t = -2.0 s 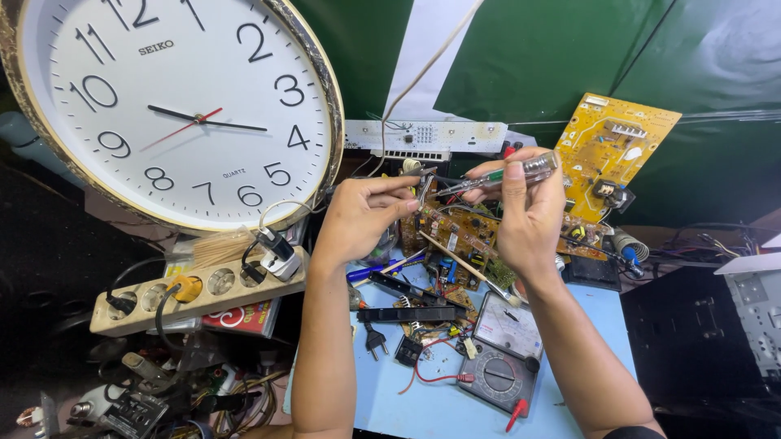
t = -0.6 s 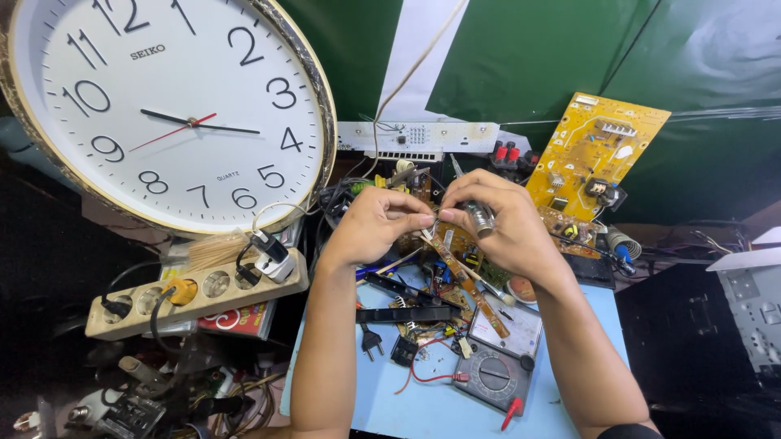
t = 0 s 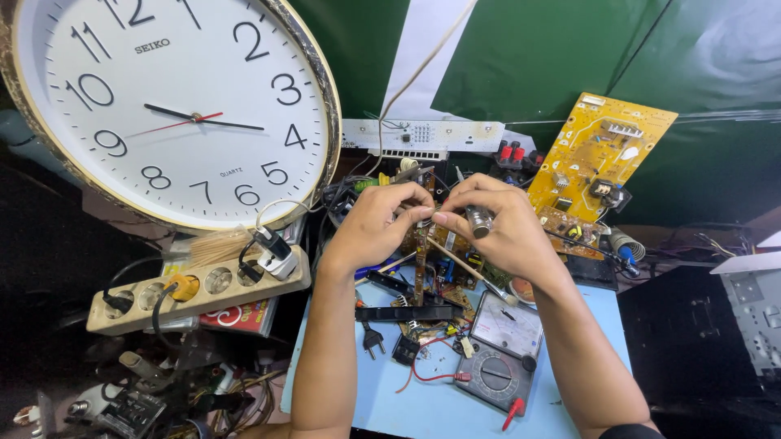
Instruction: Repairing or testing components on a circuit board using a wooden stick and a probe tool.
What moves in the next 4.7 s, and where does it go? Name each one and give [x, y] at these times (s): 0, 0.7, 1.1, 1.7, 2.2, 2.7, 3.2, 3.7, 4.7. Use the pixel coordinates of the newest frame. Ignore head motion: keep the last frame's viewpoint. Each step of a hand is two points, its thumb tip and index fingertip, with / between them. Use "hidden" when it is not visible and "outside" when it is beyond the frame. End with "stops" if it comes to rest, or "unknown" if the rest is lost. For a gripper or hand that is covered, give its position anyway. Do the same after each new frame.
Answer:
clear-handled tester screwdriver: [476, 213] [473, 216] [473, 214] [464, 209] [462, 207] [467, 199] [474, 197] [474, 200] [488, 194]
thin cable with small connector: [434, 213] [433, 208] [433, 203] [429, 198] [423, 198] [426, 196] [431, 194] [431, 196] [443, 196]
narrow brown circuit board strip: [421, 265] [399, 259] [400, 260] [400, 262] [387, 282] [402, 271] [421, 259] [434, 256] hidden
left hand: [430, 208]/[435, 213] [427, 200]/[431, 205] [426, 196]/[431, 202] [420, 188]/[431, 189] [415, 184]/[421, 192] [422, 182]/[425, 190] [423, 192]/[428, 189] [422, 201]/[429, 194] [439, 206]/[442, 201]
right hand: [437, 219]/[442, 219] [438, 213]/[439, 216] [437, 209]/[439, 208] [435, 197]/[434, 194] [434, 199]/[429, 194] [433, 197]/[435, 189] [434, 196]/[440, 184] [434, 196]/[439, 186] [447, 196]/[456, 179]

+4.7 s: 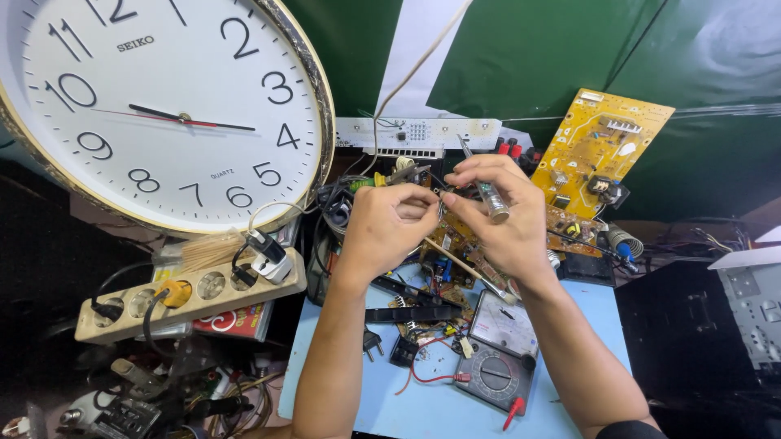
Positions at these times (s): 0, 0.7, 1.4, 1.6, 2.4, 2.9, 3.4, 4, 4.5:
clear-handled tester screwdriver: [487, 193] [479, 193] [489, 188] [495, 185] [510, 172] stops
thin cable with small connector: [441, 195] [438, 192] [442, 191] [444, 191] [433, 201] [430, 203] [428, 204] [429, 194] [427, 197]
narrow brown circuit board strip: hidden hidden hidden hidden [426, 260] [438, 258] [427, 252] [438, 248] [437, 250]
left hand: [437, 206]/[440, 200] [434, 199]/[436, 194] [436, 206]/[425, 175] [442, 206]/[435, 181] [433, 213]/[437, 191] [434, 218]/[436, 197] [431, 216]/[430, 199] [425, 205]/[432, 186] [422, 206]/[428, 183]
right hand: [445, 195]/[454, 178] [440, 198]/[450, 182] [449, 193]/[461, 178] [454, 186]/[468, 170] [499, 165]/[506, 152] [490, 169]/[497, 158] [489, 170]/[493, 158] [483, 169]/[502, 166] [484, 168]/[500, 165]

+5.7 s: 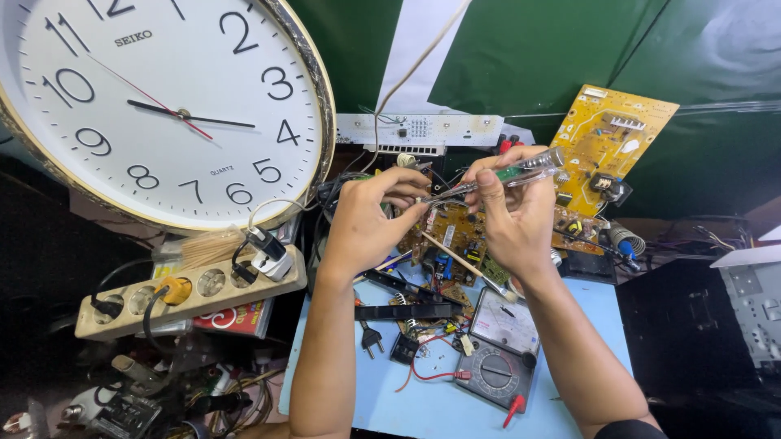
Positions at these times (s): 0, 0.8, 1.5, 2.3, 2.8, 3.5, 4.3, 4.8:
clear-handled tester screwdriver: [504, 174] [495, 177] [490, 180] [490, 178] [483, 182] [505, 180] [495, 176] [510, 170]
narrow brown circuit board strip: [423, 241] [422, 252] [433, 254] [428, 249] [431, 251] [435, 246] [430, 249] [430, 252]
left hand: [426, 206]/[430, 182] [419, 208]/[422, 192] [419, 207]/[429, 197] [427, 209]/[429, 181] [428, 217]/[431, 191] [425, 210]/[425, 189] [421, 214]/[426, 180] [415, 216]/[423, 167]
right hand: [486, 168]/[497, 166] [481, 172]/[488, 169] [473, 179]/[482, 169] [471, 178]/[482, 167] [463, 185]/[471, 173] [489, 175]/[498, 169] [478, 174]/[488, 167] [500, 162]/[507, 158]

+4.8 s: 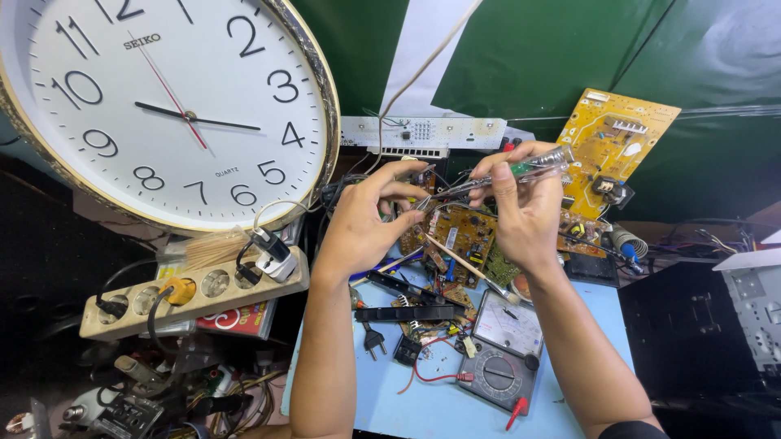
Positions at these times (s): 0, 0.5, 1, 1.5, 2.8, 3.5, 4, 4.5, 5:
clear-handled tester screwdriver: [512, 171] [515, 157] [493, 158] [513, 153] [492, 160] [490, 156] [475, 155] [464, 145] [492, 133]
thin cable with small connector: [423, 204] [419, 236] [425, 235] [423, 233] [416, 202] [415, 182] [420, 194] [429, 189] [428, 188]
narrow brown circuit board strip: [433, 252] hidden hidden hidden hidden hidden [434, 248] [438, 250] [455, 244]
left hand: [418, 217]/[426, 169] [408, 245]/[425, 227] [412, 251]/[430, 238] [410, 252]/[427, 235] [411, 214]/[417, 205] [412, 208]/[414, 167] [422, 211]/[423, 182] [428, 196]/[425, 183] [429, 204]/[425, 179]
right hand: [503, 163]/[510, 159] [500, 153]/[505, 151] [475, 157]/[471, 150] [497, 145]/[485, 138] [485, 158]/[475, 153] [487, 147]/[472, 152] [472, 148]/[460, 145] [444, 180]/[443, 135] [461, 159]/[467, 135]

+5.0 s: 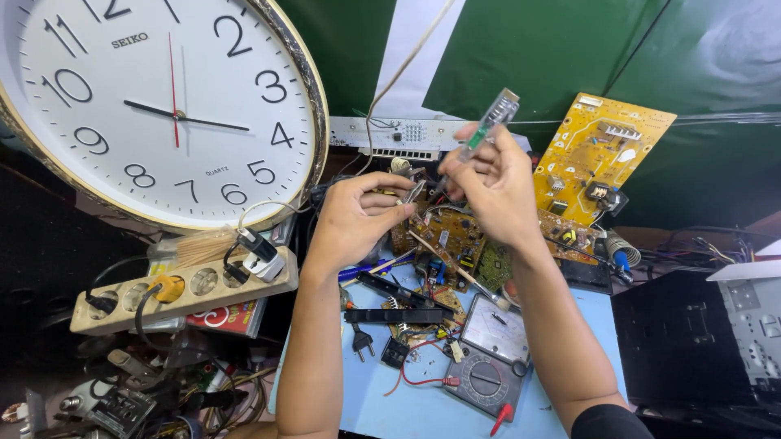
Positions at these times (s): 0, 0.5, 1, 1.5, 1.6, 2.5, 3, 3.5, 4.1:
clear-handled tester screwdriver: [478, 138] [458, 162] [452, 165] [448, 181] [447, 179] [457, 172] [467, 157] [463, 159] [464, 163]
left hand: [414, 208]/[411, 183] [406, 198]/[405, 183] [396, 203]/[404, 190] [403, 206]/[407, 198] [402, 206]/[405, 191] [400, 202]/[409, 183] [404, 200]/[412, 183] [401, 201]/[409, 184] [408, 216]/[410, 184]
right hand: [447, 164]/[453, 139] [423, 195]/[431, 175] [420, 202]/[427, 187] [420, 205]/[427, 193] [420, 205]/[428, 195] [432, 195]/[438, 190] [432, 179]/[441, 174] [428, 178]/[438, 172] [423, 169]/[443, 174]

